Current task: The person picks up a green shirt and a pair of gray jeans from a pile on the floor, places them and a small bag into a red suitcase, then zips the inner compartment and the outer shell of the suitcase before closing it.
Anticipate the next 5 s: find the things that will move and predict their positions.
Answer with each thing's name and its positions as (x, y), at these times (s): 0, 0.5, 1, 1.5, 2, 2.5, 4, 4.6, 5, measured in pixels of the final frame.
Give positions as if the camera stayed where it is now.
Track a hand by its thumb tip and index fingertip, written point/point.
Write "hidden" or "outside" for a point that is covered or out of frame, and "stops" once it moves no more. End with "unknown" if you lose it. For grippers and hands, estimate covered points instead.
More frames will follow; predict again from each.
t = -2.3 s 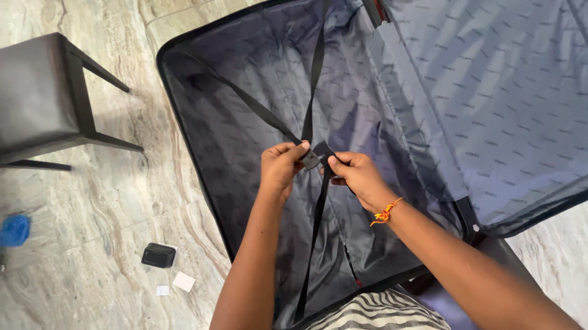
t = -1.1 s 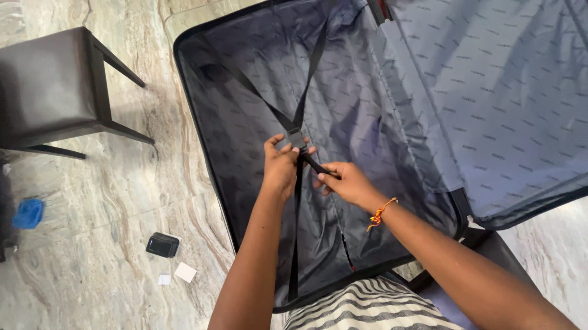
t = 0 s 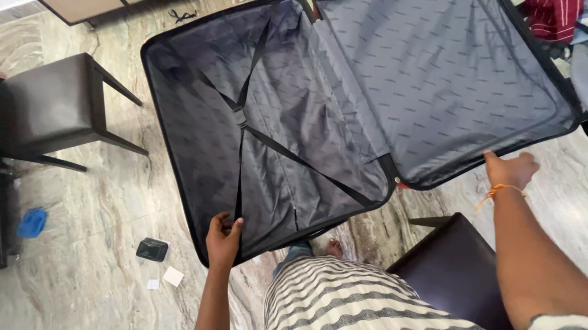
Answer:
red hard-shell suitcase: (345, 115) (354, 99) (350, 102) (357, 112) (379, 120) (310, 130) (270, 134) (273, 136) (265, 134)
left hand: (242, 221)/(229, 215) (281, 218)/(268, 201) (291, 187)/(283, 175) (450, 68)/(444, 50) outside (220, 193)/(217, 160) (160, 230)/(180, 219) (162, 238)/(183, 223) (158, 237)/(178, 228)
right hand: (488, 153)/(521, 158) (492, 140)/(489, 145) (516, 137)/(527, 125) (530, 153)/(564, 122) (486, 198)/(561, 175) (429, 219)/(447, 201) (397, 186)/(393, 184) (409, 201)/(404, 194) (392, 216)/(389, 210)

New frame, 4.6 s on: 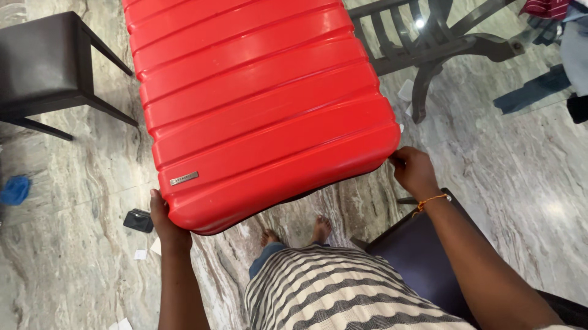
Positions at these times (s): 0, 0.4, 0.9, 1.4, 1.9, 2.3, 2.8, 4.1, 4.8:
red hard-shell suitcase: (262, 96) (252, 94) (252, 97) (261, 102) (269, 105) (266, 104) (247, 100) (250, 113) (238, 97)
left hand: (150, 193)/(172, 182) (147, 193)/(167, 187) (156, 189)/(168, 186) (169, 200)/(174, 195) (179, 210)/(190, 212) (174, 209)/(189, 207) (177, 199)/(186, 199) (188, 205)/(192, 175) (152, 89)/(162, 87)
right hand: (395, 161)/(391, 155) (379, 176)/(376, 170) (353, 194)/(357, 188) (301, 206)/(303, 202) (298, 206)/(301, 203) (281, 213)/(287, 212) (220, 231)/(228, 235) (200, 210)/(197, 211) (195, 211)/(191, 211)

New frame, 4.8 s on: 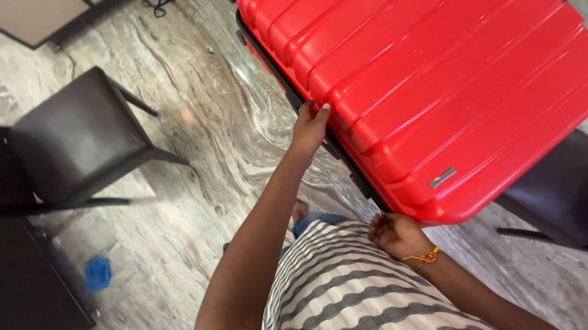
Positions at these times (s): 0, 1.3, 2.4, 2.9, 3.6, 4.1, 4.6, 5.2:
red hard-shell suitcase: (423, 78) (392, 38) (380, 16) (377, 20) (360, 30) (343, 24) (340, 22) (340, 7)
left hand: (326, 104)/(318, 102) outside outside outside outside outside outside outside
right hand: (385, 213)/(383, 215) (373, 221)/(371, 220) (355, 188)/(351, 188) (339, 167)/(337, 169) (313, 154)/(312, 154) (270, 120)/(272, 121) (255, 103)/(256, 105) (254, 95)/(259, 98)

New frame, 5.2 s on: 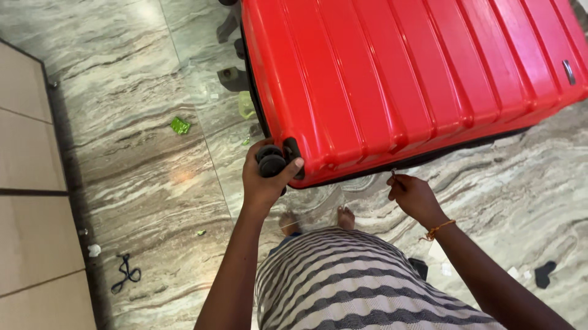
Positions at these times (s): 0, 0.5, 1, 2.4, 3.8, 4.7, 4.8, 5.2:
red hard-shell suitcase: (404, 69) (392, 68) (393, 70) (389, 74) (356, 86) (353, 63) (353, 58) (340, 57)
left hand: (299, 162)/(277, 147) (296, 154)/(274, 147) (299, 154)/(276, 141) (303, 188)/(302, 189) (284, 221)/(283, 222) (262, 159)/(257, 164) (259, 153)/(256, 158) (238, 124)/(235, 129)
right hand: (395, 187)/(392, 184) (358, 185)/(355, 180) (338, 194)/(333, 185) (287, 178)/(284, 142) (299, 194)/(285, 180) (305, 187)/(293, 171) (307, 185)/(296, 169) (299, 183)/(293, 164)

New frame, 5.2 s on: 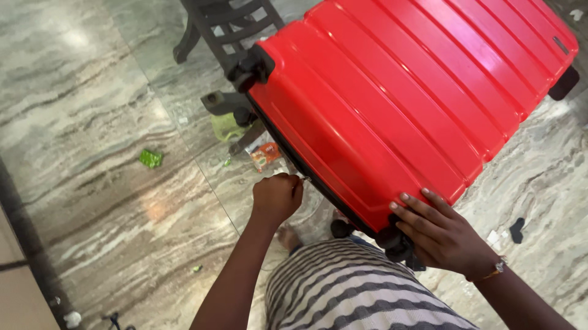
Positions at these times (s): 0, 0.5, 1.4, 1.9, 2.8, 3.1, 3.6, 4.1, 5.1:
red hard-shell suitcase: (404, 101) (396, 99) (391, 93) (388, 98) (393, 91) (426, 99) (456, 101) (406, 96) (418, 89)
left hand: (299, 182)/(294, 188) (255, 147)/(254, 149) (216, 96)/(221, 93) (229, 83)/(230, 76) (281, 152)/(270, 148) (355, 210)/(334, 198) (538, 227)/(532, 212) (500, 195)/(485, 167) (505, 162)/(480, 164)
right hand: (411, 237)/(397, 218) (409, 230)/(391, 215) (408, 239)/(394, 219) (407, 244)/(388, 219) (375, 244)/(365, 235) (454, 248)/(450, 241) (533, 199)/(528, 189) outside (515, 29)/(494, 42)

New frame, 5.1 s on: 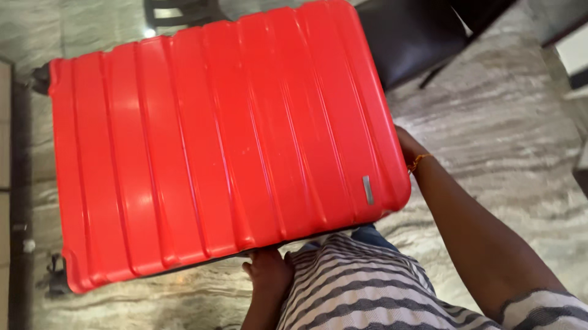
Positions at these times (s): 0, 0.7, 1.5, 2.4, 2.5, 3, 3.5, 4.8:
red hard-shell suitcase: (225, 147) (224, 165) (220, 234) outside outside outside outside outside
left hand: (290, 256)/(275, 245) (263, 262)/(257, 267) (272, 311)/outside outside outside outside outside outside
right hand: (374, 124)/(363, 127) (336, 119)/(326, 128) (351, 101)/(333, 111) (142, 174)/(151, 187) (115, 201)/(133, 209) outside outside outside

